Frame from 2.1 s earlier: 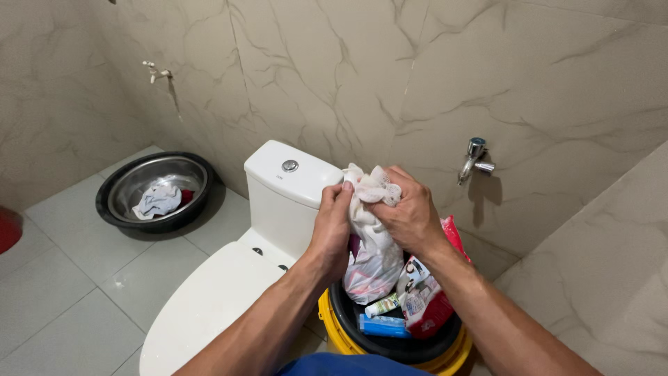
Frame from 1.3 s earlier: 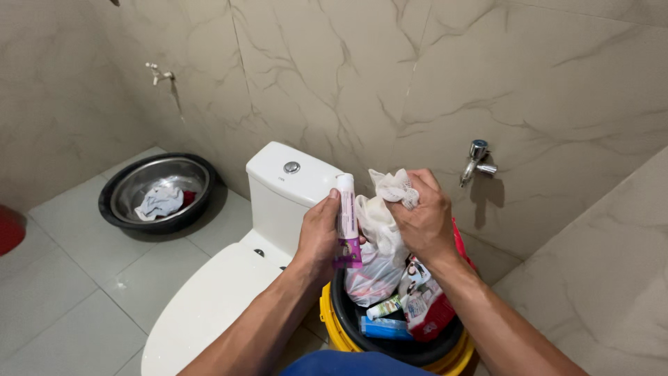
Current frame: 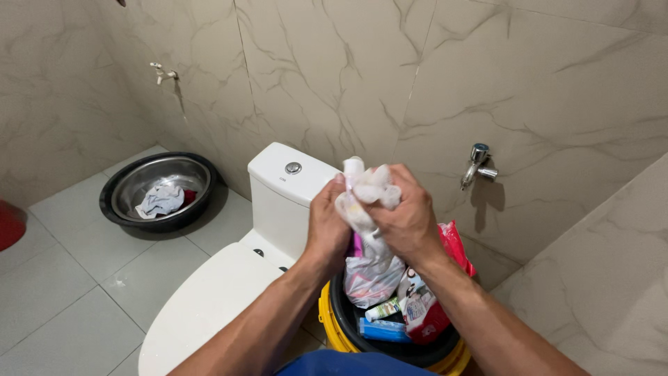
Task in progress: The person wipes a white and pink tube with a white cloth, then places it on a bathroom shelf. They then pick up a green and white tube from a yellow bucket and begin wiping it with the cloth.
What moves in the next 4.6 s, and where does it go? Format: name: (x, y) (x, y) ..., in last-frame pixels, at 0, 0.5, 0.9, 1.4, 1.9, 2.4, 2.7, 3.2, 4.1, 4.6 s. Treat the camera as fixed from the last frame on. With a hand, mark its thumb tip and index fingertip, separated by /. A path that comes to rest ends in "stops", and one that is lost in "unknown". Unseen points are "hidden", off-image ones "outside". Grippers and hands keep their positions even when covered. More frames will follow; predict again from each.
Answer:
white and pink tube: (355, 205) (353, 184) (339, 204) (342, 201) (346, 193) (344, 244) (337, 211) (344, 219) (354, 233) (352, 229)
left hand: (338, 180)/(363, 187) (354, 186)/(365, 184) (323, 179)/(345, 182) (331, 182)/(349, 182) (334, 185)/(354, 175) (332, 184)/(352, 186) (321, 180)/(342, 178) (331, 187)/(351, 187) (351, 201)/(371, 202) (339, 192)/(358, 188)
right hand: (358, 197)/(367, 183) (367, 186)/(366, 183) (370, 190)/(372, 181) (359, 195)/(360, 185) (361, 190)/(363, 180) (353, 194)/(356, 182) (362, 188)/(361, 178) (369, 196)/(365, 185) (368, 202)/(373, 186) (374, 181)/(382, 171)

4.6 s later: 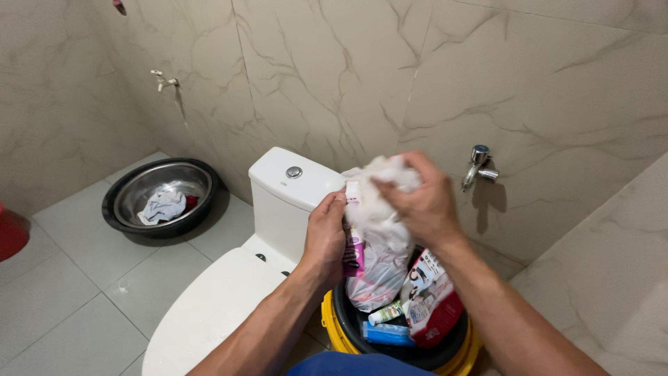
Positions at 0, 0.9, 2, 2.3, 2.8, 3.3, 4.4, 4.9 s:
white and pink tube: (353, 232) (337, 204) (341, 203) (357, 243) (355, 238) (341, 218) (343, 213) (331, 205)
white cloth: (378, 198) (372, 227) (375, 225) (358, 195) (360, 193) (375, 190) (375, 205) (380, 210)
left hand: (340, 195)/(359, 191) (322, 174)/(330, 175) (329, 179)/(344, 178) (337, 189)/(354, 184) (331, 185)/(350, 182) (324, 183)/(351, 194) (320, 186)/(343, 182) (304, 178)/(330, 178)
right hand: (374, 183)/(383, 173) (358, 206)/(364, 201) (355, 197)/(362, 196) (353, 184)/(370, 164) (363, 191)/(369, 167) (370, 176)/(378, 163) (374, 199)/(367, 178) (372, 200)/(375, 185)

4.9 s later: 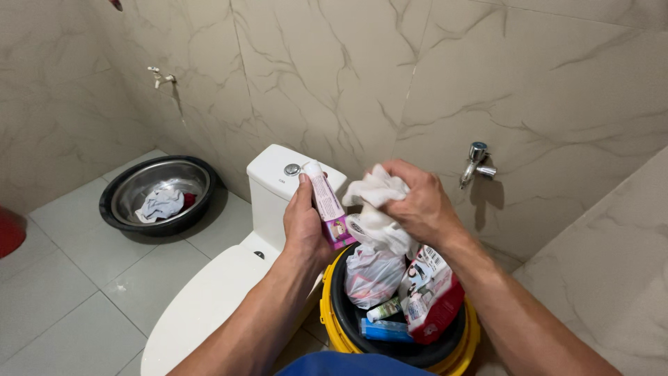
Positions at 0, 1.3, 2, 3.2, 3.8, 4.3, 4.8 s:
white and pink tube: (328, 204) (353, 214) (349, 228) (346, 206) (346, 199) (348, 206) (352, 200)
left hand: (301, 177)/(327, 177) (337, 181)/(350, 190) (345, 189)/(349, 191) (362, 208)/(344, 190) (351, 200)/(342, 189) (345, 198)/(337, 175) (350, 199)/(341, 170)
right hand: (369, 198)/(372, 184) (383, 187)/(382, 170) (373, 199)/(355, 182) (369, 203)/(351, 185) (372, 200)/(356, 183) (364, 196)/(360, 184) (366, 199)/(354, 184)

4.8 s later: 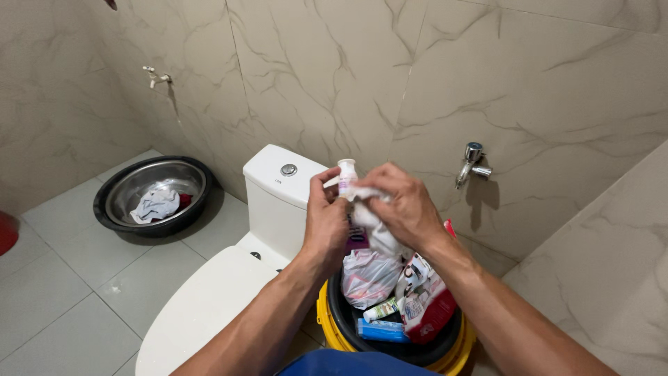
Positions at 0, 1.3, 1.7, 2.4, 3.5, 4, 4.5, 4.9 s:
white and pink tube: (350, 198) (353, 209) (350, 205) (352, 207) (352, 207) (350, 204) (347, 213) (342, 214)
white cloth: (374, 219) (384, 224) (382, 232) (380, 220) (381, 217) (378, 221) (370, 211) (366, 215)
left hand: (348, 198)/(339, 168) (348, 204)/(347, 185) (343, 207)/(342, 183) (363, 201)/(353, 177) (366, 206)/(354, 175) (363, 209)/(350, 174) (349, 208)/(351, 178) (343, 210)/(348, 179)
right hand: (364, 198)/(352, 182) (369, 204)/(361, 195) (367, 208)/(352, 198) (373, 192)/(357, 179) (369, 187)/(367, 177) (361, 192)/(366, 184) (361, 183)/(365, 174) (356, 192)/(352, 181)

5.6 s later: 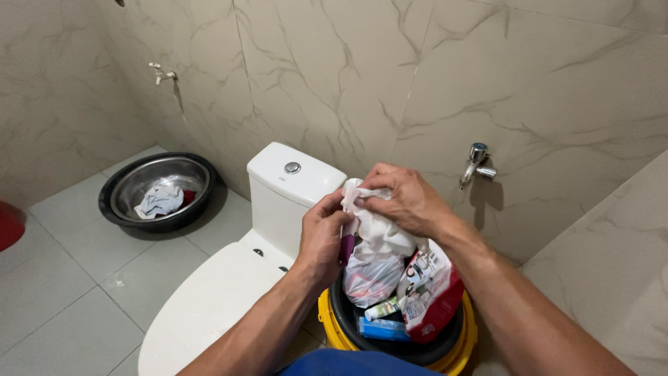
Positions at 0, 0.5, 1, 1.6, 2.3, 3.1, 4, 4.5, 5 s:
white and pink tube: (349, 221) (339, 215) (336, 206) (340, 212) (351, 215) (341, 198) (318, 188) (321, 189) (344, 202)
white cloth: (381, 225) (374, 218) (374, 217) (370, 205) (382, 198) (367, 213) (369, 225) (370, 212) (371, 196)
left hand: (350, 216)/(357, 191) (337, 207)/(346, 188) (323, 196)/(334, 175) (324, 187)/(347, 185) (338, 188)/(361, 189) (330, 178)/(346, 174) (295, 170)/(315, 170) (298, 170)/(318, 169) (325, 179)/(341, 179)
right hand: (360, 204)/(357, 195) (370, 187)/(374, 178) (368, 196)/(372, 186) (361, 185)/(362, 175) (376, 170)/(375, 160) (352, 190)/(353, 179) (357, 206)/(348, 197) (364, 195)/(354, 181) (360, 177)/(357, 167)

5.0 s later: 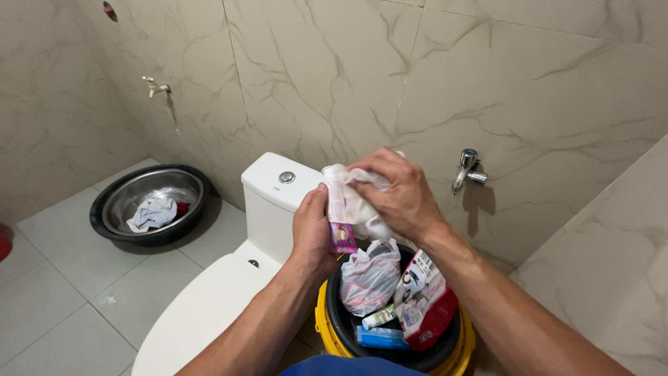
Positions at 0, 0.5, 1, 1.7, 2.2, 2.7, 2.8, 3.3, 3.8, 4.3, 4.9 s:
white and pink tube: (338, 209) (344, 212) (346, 212) (350, 214) (350, 222) (346, 205) (344, 207) (347, 209) (339, 208) (340, 217) (333, 219)
white cloth: (364, 203) (363, 201) (372, 199) (365, 192) (361, 191) (385, 193) (370, 204) (368, 212) (371, 222) (371, 216) (367, 216)
left hand: (319, 187)/(335, 186) (326, 189)/(342, 184) (333, 189)/(352, 188) (340, 177)/(356, 182) (340, 180)/(344, 181) (332, 184)/(339, 185) (332, 182)/(340, 180) (333, 185)/(339, 179) (326, 187)/(332, 183) (329, 194)/(338, 189) (332, 192)/(341, 194)
right hand: (353, 185)/(350, 175) (349, 190)/(345, 177) (358, 175)/(352, 168) (356, 175)/(355, 164) (348, 170)/(354, 157) (375, 166)/(396, 142) (355, 189)/(362, 171) (360, 193)/(349, 176) (364, 205)/(334, 188) (365, 196)/(336, 178) (368, 196)/(341, 175)

